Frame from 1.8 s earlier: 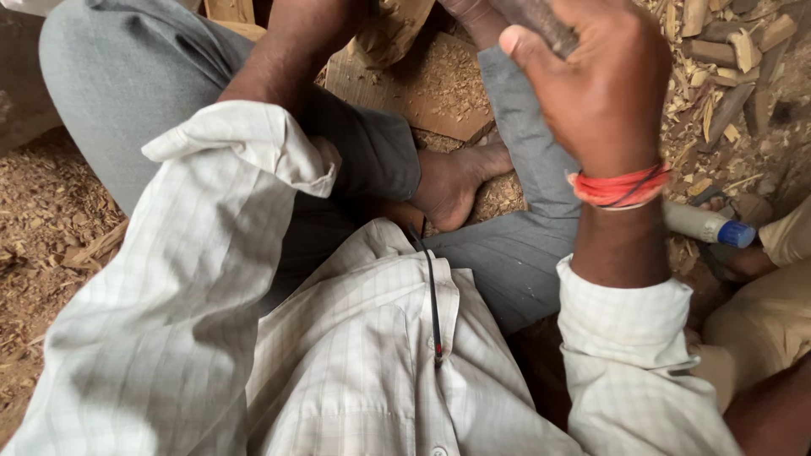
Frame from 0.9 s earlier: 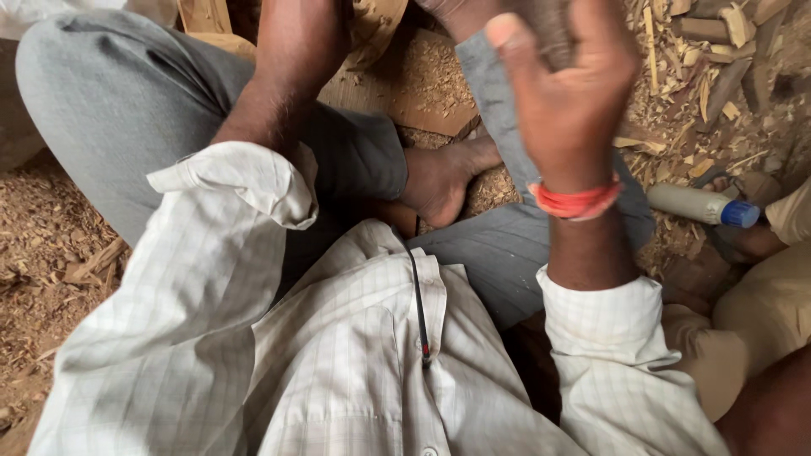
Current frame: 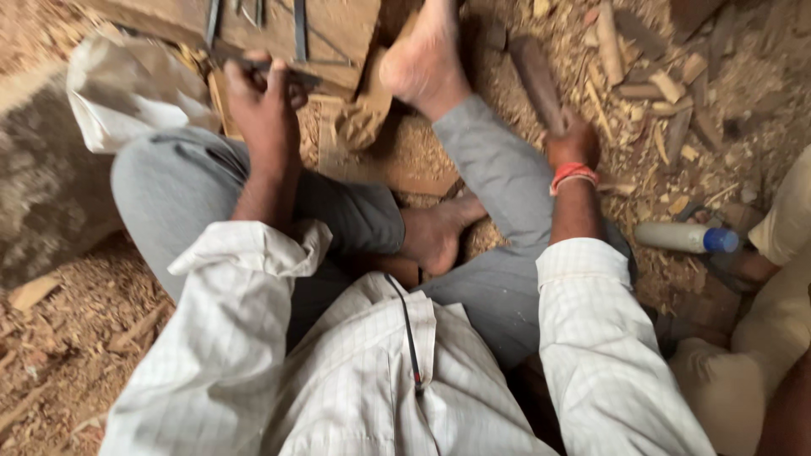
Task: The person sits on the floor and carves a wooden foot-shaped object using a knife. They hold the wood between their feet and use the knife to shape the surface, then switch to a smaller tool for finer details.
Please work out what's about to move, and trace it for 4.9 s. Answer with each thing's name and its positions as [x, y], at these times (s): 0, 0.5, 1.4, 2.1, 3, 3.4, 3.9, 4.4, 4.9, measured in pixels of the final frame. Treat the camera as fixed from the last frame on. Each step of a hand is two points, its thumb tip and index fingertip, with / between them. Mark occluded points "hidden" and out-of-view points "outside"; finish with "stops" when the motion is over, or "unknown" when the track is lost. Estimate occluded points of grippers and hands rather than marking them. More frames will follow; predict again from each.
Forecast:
carved wooden foot: [367, 108] [383, 91] [408, 22] [360, 54] [370, 80] [371, 84] [358, 70] [339, 88] [395, 111]
dark wooden mallet stick: [539, 84] [517, 83] stops
slim dark chisel: [264, 67] [262, 72] outside hidden [272, 10] stops
left hand: [277, 60]/[265, 58] [282, 74]/[268, 66] [259, 11]/outside [345, 93]/[342, 59] [356, 109]/[344, 77] [355, 113]/[344, 81] [342, 100]/[336, 61] [322, 88]/[338, 53] [388, 101]/[407, 109]
right hand: [535, 137]/[555, 115] [363, 142]/[418, 101] [400, 153]/[430, 106] [402, 159]/[424, 103] [427, 145]/[443, 101] [434, 145]/[447, 102] [404, 164]/[428, 130] [370, 192]/[398, 169] [406, 159]/[418, 132]

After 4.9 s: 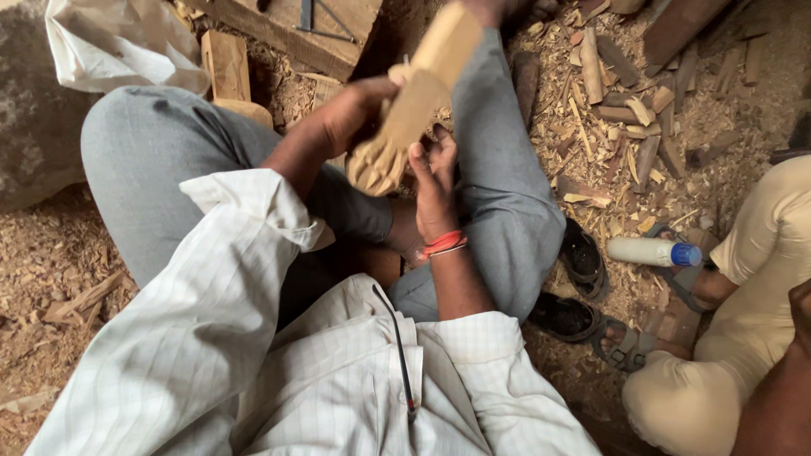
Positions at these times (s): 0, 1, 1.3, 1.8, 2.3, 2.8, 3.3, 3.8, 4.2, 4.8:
carved wooden foot: [413, 101] [393, 126] [390, 134] [365, 113] stops
dark wooden mallet stick: [525, 86] [525, 86] [525, 86] [525, 86] [538, 117] [546, 108] [550, 104] [558, 114] [550, 105] [558, 82]
long steel gouge: outside outside outside outside outside outside outside outside outside [285, 18]
left hand: [400, 90]/[416, 101] [346, 135]/[348, 115] [352, 130]/[353, 115] [290, 89]/[295, 75] outside outside outside outside outside [297, 41]/[287, 27]
right hand: [412, 152]/[425, 126] [387, 167]/[386, 157] [375, 183]/[371, 168] [499, 141]/[500, 129] [530, 150]/[551, 138] [523, 164]/[543, 140] [537, 150]/[559, 151] [531, 150]/[557, 144] [531, 151]/[555, 150] [537, 116]/[571, 104]

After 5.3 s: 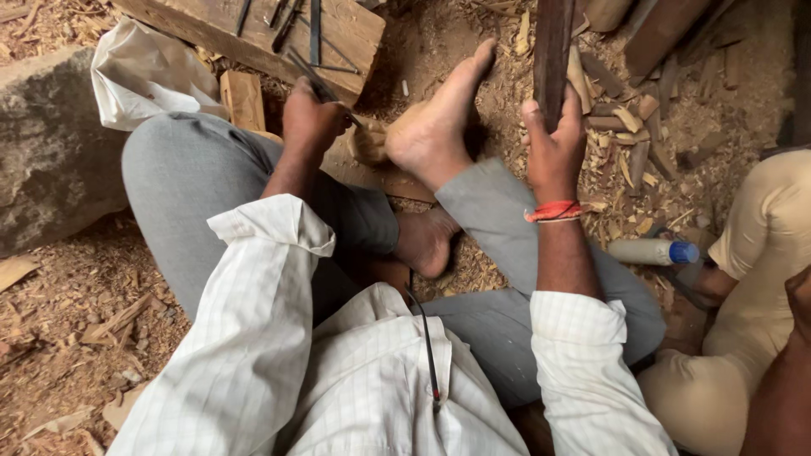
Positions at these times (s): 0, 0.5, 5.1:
dark wooden mallet stick: [553, 57] [560, 75] [481, 102]
long steel gouge: [317, 81] outside hidden
left hand: [343, 108]/[333, 100] [287, 20]/[283, 31] [381, 102]/[379, 97]
right hand: [543, 122]/[563, 100] [531, 134]/[542, 123] [478, 107]/[500, 103]

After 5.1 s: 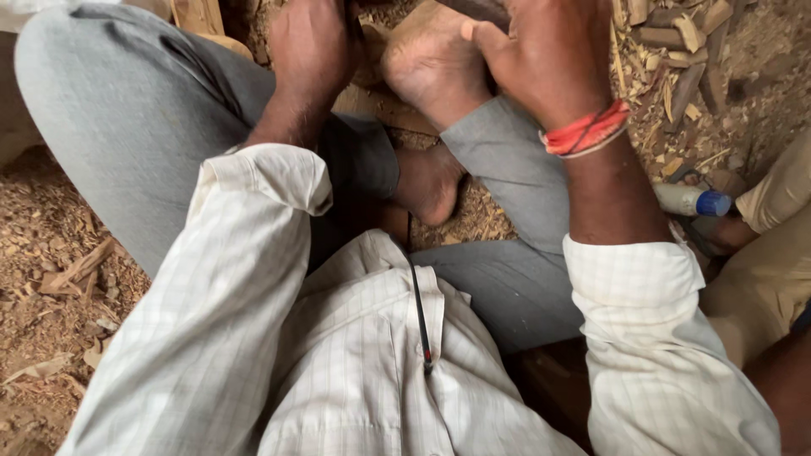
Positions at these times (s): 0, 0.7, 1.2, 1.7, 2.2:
dark wooden mallet stick: [479, 10] [509, 7] [531, 5] [561, 36] [552, 27]
left hand: [340, 8]/outside [333, 5]/[320, 6] outside outside outside

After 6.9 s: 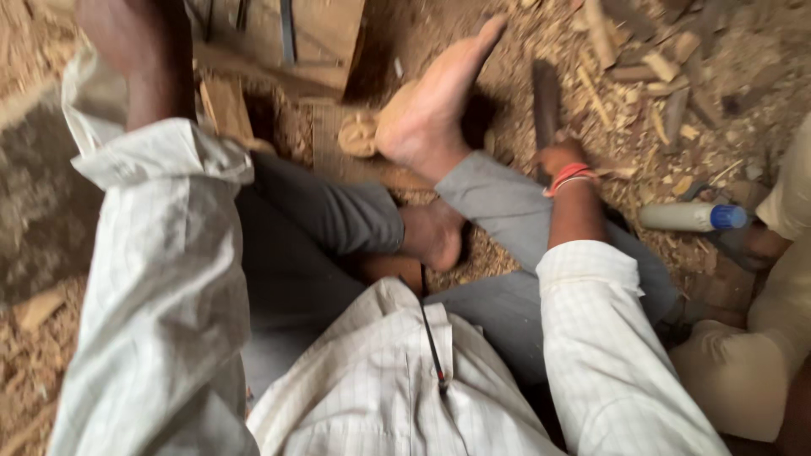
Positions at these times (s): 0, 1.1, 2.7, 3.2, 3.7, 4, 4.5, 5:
dark wooden mallet stick: [546, 111] [524, 100] [452, 55] [485, 55] [460, 70] [448, 72] [568, 81] [536, 113]
flat steel chisel: [288, 30] [288, 30] hidden hidden hidden hidden [117, 20] outside
left hand: outside [280, 1]/[258, 1] unknown
right hand: [546, 148]/[555, 133] [511, 155]/[515, 150] [447, 67]/[465, 55] [447, 62]/[467, 63] [434, 80]/[458, 66] [453, 102]/[463, 54] [547, 120]/[566, 121] [538, 150]/[549, 148]

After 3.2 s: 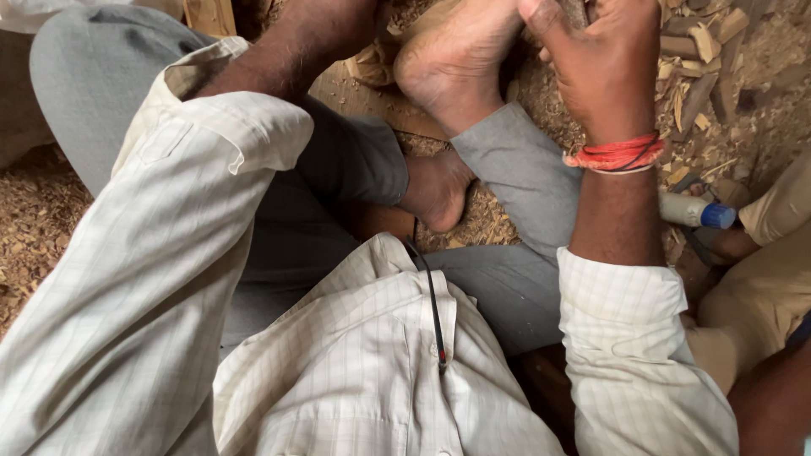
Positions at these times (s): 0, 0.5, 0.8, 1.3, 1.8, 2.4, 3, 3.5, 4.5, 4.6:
carved wooden foot: [374, 61] [374, 61] [374, 61] [374, 61] [374, 61] [448, 79] [536, 101] [486, 47] outside outside
dark wooden mallet stick: [568, 13] [531, 25] [506, 26] [602, 66] [553, 95] [607, 105] stops
right hand: [520, 12]/[540, 19] [497, 32]/[528, 21] [502, 64]/[530, 6] [571, 106]/[589, 110] [548, 136]/[558, 136] [557, 84]/[567, 53] [558, 141]/[500, 110] [528, 76]/[466, 55] [446, 158]/[441, 114] [442, 169]/[439, 117]

